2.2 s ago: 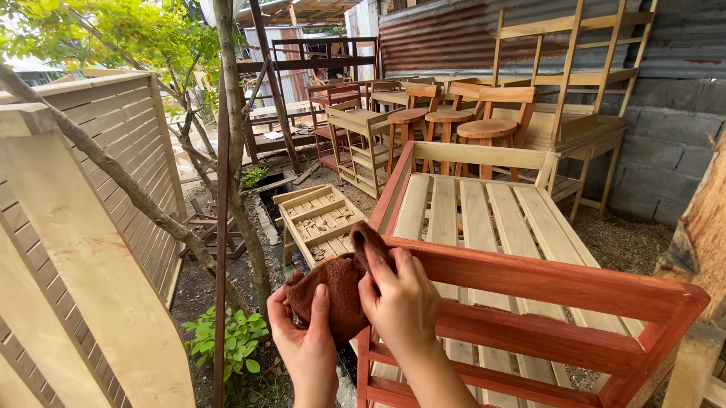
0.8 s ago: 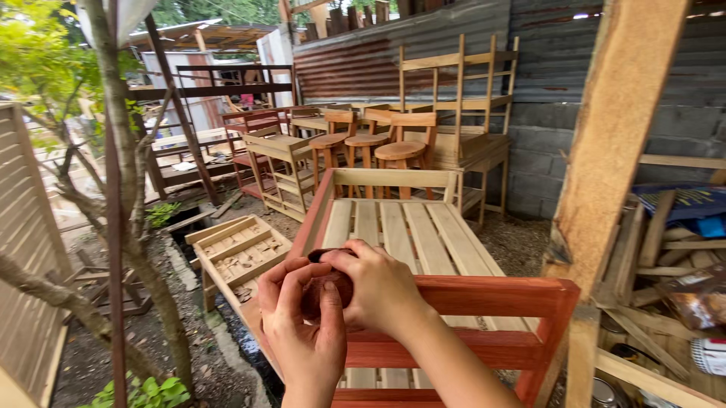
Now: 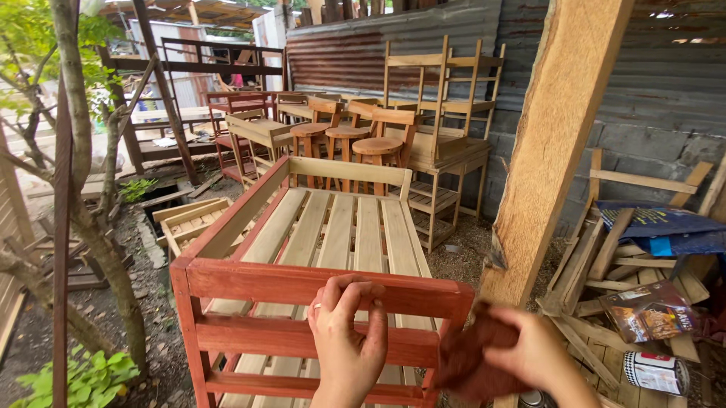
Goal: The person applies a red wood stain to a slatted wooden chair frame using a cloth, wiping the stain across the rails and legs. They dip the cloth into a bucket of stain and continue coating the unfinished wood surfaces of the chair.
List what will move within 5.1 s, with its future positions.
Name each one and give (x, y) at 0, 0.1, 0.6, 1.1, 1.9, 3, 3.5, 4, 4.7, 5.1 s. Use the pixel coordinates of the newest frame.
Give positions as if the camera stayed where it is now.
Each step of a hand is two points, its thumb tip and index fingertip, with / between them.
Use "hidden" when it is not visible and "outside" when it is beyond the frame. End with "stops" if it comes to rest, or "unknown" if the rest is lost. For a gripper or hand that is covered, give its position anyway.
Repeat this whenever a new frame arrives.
reddish-brown staining cloth: (476, 357) (474, 371) outside outside (138, 391) (244, 356) (267, 368) (267, 372) (258, 325) hidden
pink plastic stain bucket: (230, 329) (230, 329) (230, 329) (230, 329) (230, 329) (230, 329) (230, 329) (245, 346) (238, 300) (228, 266)
left hand: (376, 307)/(377, 294) (370, 320)/(370, 305) (237, 402)/(242, 385) outside (112, 393)/(116, 384) (225, 337)/(232, 340) (254, 357)/(254, 349) (263, 376)/(264, 358) (249, 333)/(256, 321) (222, 282)/(228, 272)
right hand: (487, 352)/(496, 313) (473, 384)/(477, 346) outside/(345, 377) outside (139, 375)/(161, 360) (268, 352)/(278, 353) (277, 391)/(296, 386) outside (257, 338)/(260, 342) (240, 302)/(241, 306)

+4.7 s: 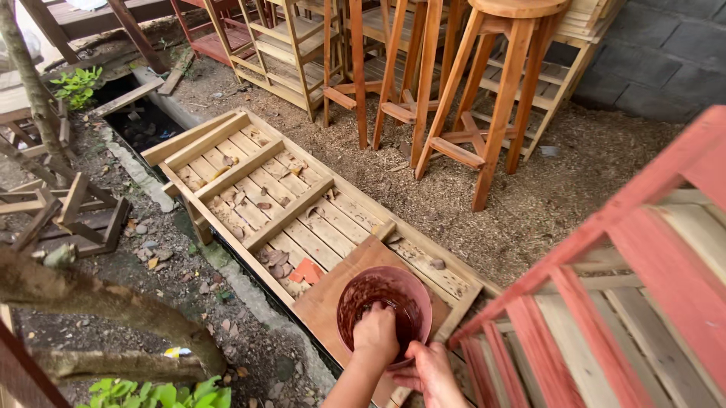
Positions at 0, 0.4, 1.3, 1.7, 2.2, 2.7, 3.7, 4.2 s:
pink plastic stain bucket: (385, 316) (329, 240) (297, 254) stops
left hand: (390, 339)/(389, 316) (322, 268)/(324, 248) (337, 291)/(340, 273) (412, 365)/(420, 346) outside outside outside outside
right hand: (409, 348)/(409, 349) (350, 285)/(348, 287) (342, 314)/(345, 315) (422, 371)/(416, 363) outside outside outside outside

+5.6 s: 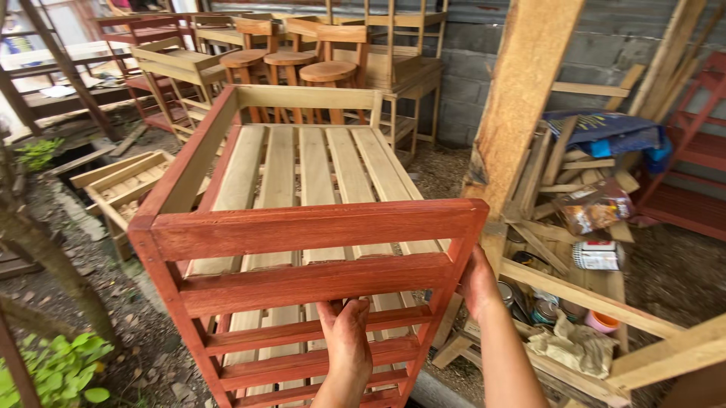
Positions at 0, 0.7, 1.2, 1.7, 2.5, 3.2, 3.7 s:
partly red-stained slatted wooden frame: (312, 255) (318, 250) (323, 248) (324, 247) (325, 249) (300, 259) (265, 257)
left hand: (360, 299)/(331, 276) (348, 303)/(334, 274) (340, 309)/(340, 276) (341, 306)/(339, 274) (305, 306)/(295, 274) (236, 305)/(236, 282) (187, 317)/(192, 295)
right hand: (471, 239)/(460, 239) (457, 234)/(447, 237) (459, 224)/(449, 234) (460, 222)/(450, 232) (388, 277)/(391, 285) (338, 296)/(337, 297) (284, 305)/(285, 300)

